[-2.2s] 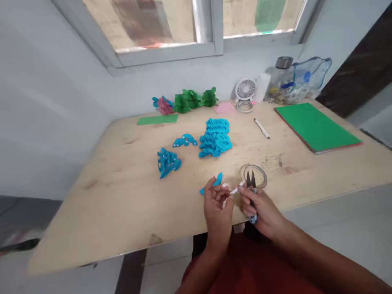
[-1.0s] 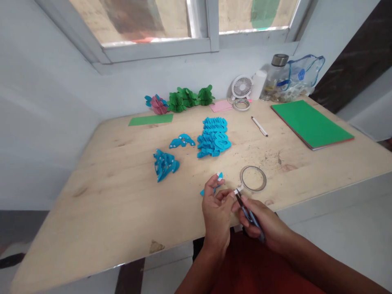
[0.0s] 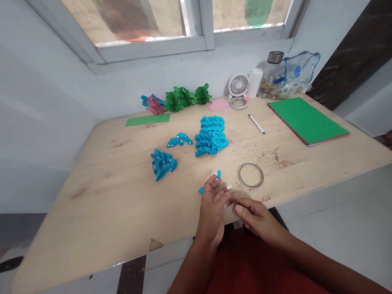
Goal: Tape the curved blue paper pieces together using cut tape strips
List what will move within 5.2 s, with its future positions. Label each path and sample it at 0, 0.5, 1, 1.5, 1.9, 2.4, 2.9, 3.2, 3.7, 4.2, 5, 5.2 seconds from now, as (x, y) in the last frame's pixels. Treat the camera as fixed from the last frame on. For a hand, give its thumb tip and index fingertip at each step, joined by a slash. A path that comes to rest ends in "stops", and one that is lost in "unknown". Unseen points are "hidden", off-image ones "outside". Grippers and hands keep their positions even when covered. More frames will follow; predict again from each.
blue-handled thread snips: (238, 203) (263, 190) (268, 166) (243, 163) (254, 150) (257, 146) stops
thin tape roll: (251, 175) (251, 175) (265, 157) stops
curved blue paper piece: (211, 182) (211, 182) (211, 182) (211, 182) (211, 182) (211, 182) (217, 177) (217, 178) (214, 184) (216, 183) (226, 179) (227, 178)
small white tape piece: (216, 176) (206, 180) (201, 176) (207, 176) (202, 174) (203, 176) hidden hidden hidden hidden hidden hidden
small white tape piece: (229, 187) (218, 192) (216, 188) (221, 188) (219, 185) (220, 188) (233, 178) (225, 171) hidden hidden (230, 172) (231, 172)
left hand: (230, 190)/(218, 176) (217, 194)/(206, 181) (213, 189)/(202, 179) (217, 189)/(207, 178) (213, 188)/(204, 176) (212, 193)/(204, 179) (210, 183)/(214, 161) (213, 186)/(212, 161) (213, 185)/(209, 163) (216, 180)/(203, 163) (225, 175)/(222, 159) (227, 174)/(223, 159)
right hand: (233, 206)/(236, 218) (257, 196)/(254, 187) (274, 170)/(269, 168) (246, 164)/(241, 160) (254, 151)/(250, 146) (222, 188)/(222, 192) (235, 182)/(234, 181) (228, 180)/(224, 170) (220, 175)/(211, 162) (221, 175)/(221, 161) (232, 171)/(232, 174) (232, 170)/(233, 174)

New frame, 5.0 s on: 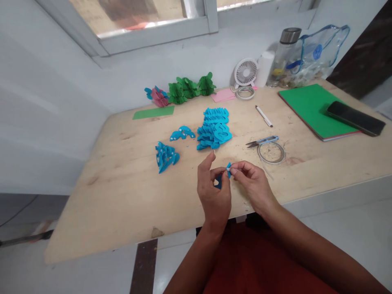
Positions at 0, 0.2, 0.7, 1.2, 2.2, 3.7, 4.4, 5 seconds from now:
curved blue paper piece: (224, 176) (226, 175) (221, 176) (214, 177) (234, 179) (242, 188) (233, 175) (239, 177)
small white tape piece: (228, 169) (229, 169) (224, 168) (217, 170) (236, 169) (243, 176) (230, 162) (235, 160)
left hand: (223, 172)/(219, 155) (225, 171)/(220, 155) (220, 172)/(213, 156) (215, 172)/(199, 159) (231, 180)/(217, 160) (235, 189)/(231, 166) (228, 177)/(219, 161) (236, 179)/(222, 164)
right hand: (230, 168)/(231, 171) (231, 167)/(232, 171) (228, 171)/(225, 173) (232, 171)/(226, 162) (236, 170)/(237, 176) (234, 168)/(235, 171) (235, 178)/(237, 182) (242, 179)/(242, 182)

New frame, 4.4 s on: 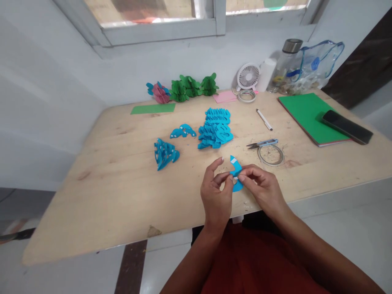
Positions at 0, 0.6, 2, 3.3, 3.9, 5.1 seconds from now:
small white tape piece: (222, 158) (224, 160) (225, 165) (226, 171) stops
small white tape piece: (233, 161) (238, 160) (230, 159) (226, 163) (221, 165) (223, 162)
left hand: (231, 176)/(223, 160) (239, 178)/(225, 163) (239, 177)/(226, 168) (239, 180)/(226, 174) (234, 180)/(219, 174) (235, 180)/(223, 174)
right hand: (239, 177)/(240, 181) (245, 178)/(244, 181) (245, 175)/(244, 179) (243, 177)/(245, 181) (241, 181)/(236, 183) (247, 184)/(243, 183)

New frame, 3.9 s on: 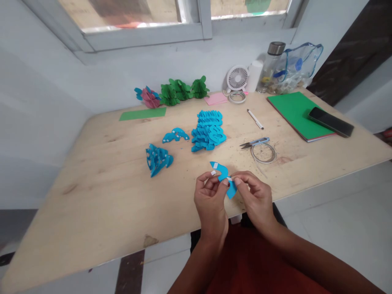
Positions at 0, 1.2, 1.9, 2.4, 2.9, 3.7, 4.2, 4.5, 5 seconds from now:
curved blue paper piece: (226, 177) (227, 178) (229, 175) (229, 175) (226, 176) (223, 178) (230, 178) (236, 175) (248, 173)
small white tape piece: (214, 172) (217, 172) (221, 171) (221, 172) (218, 174) (209, 176) (217, 169) (223, 166) (239, 169)
small white tape piece: (215, 166) (217, 163) (218, 163) (219, 164) (215, 167) (212, 166) (223, 164) (231, 160) (247, 159)
left hand: (228, 180)/(214, 175) (229, 180)/(218, 175) (232, 178)/(222, 174) (233, 180)/(222, 175) (229, 182)/(219, 177) (224, 181)/(208, 179) (232, 182)/(217, 173) (236, 179)/(222, 169) (249, 186)/(239, 173)
right hand: (236, 180)/(230, 183) (241, 183)/(237, 183) (236, 178)/(236, 179) (236, 178)/(236, 179) (233, 179)/(232, 180) (237, 187)/(228, 180) (235, 176)/(236, 183) (239, 177)/(241, 181) (244, 168)/(242, 170)

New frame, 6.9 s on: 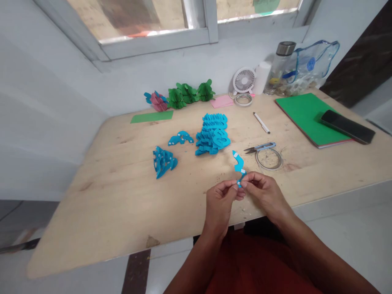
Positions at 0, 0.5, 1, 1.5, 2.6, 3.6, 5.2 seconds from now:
curved blue paper piece: (240, 169) (236, 170) (235, 171) (236, 171) (237, 169) (241, 177) hidden
small white tape piece: (236, 155) (233, 156) (232, 156) (232, 156) (235, 155) (240, 162) hidden
left hand: (240, 185)/(241, 184) (233, 189)/(236, 188) (231, 190)/(234, 190) (232, 191)/(235, 192) (234, 189)/(236, 187) (235, 192)/(236, 196) unknown
right hand: (239, 183)/(242, 184) (233, 187)/(236, 188) (229, 188)/(233, 189) (228, 189)/(233, 189) (232, 185)/(234, 189) (235, 190)/(241, 196) (227, 145)/(226, 148)

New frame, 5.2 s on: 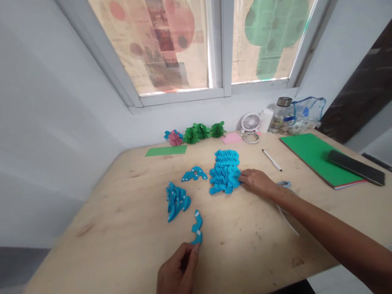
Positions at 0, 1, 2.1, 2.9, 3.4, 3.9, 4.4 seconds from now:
curved blue paper piece: (236, 176) (245, 224) (262, 264) (272, 249) (258, 243) (265, 243) (274, 237)
right hand: (243, 183)/(242, 186) (255, 231)/(248, 230) (255, 241)/(257, 252) (270, 238)/(274, 248) (258, 224)/(266, 245) (268, 233)/(269, 244) (276, 232)/(278, 244)

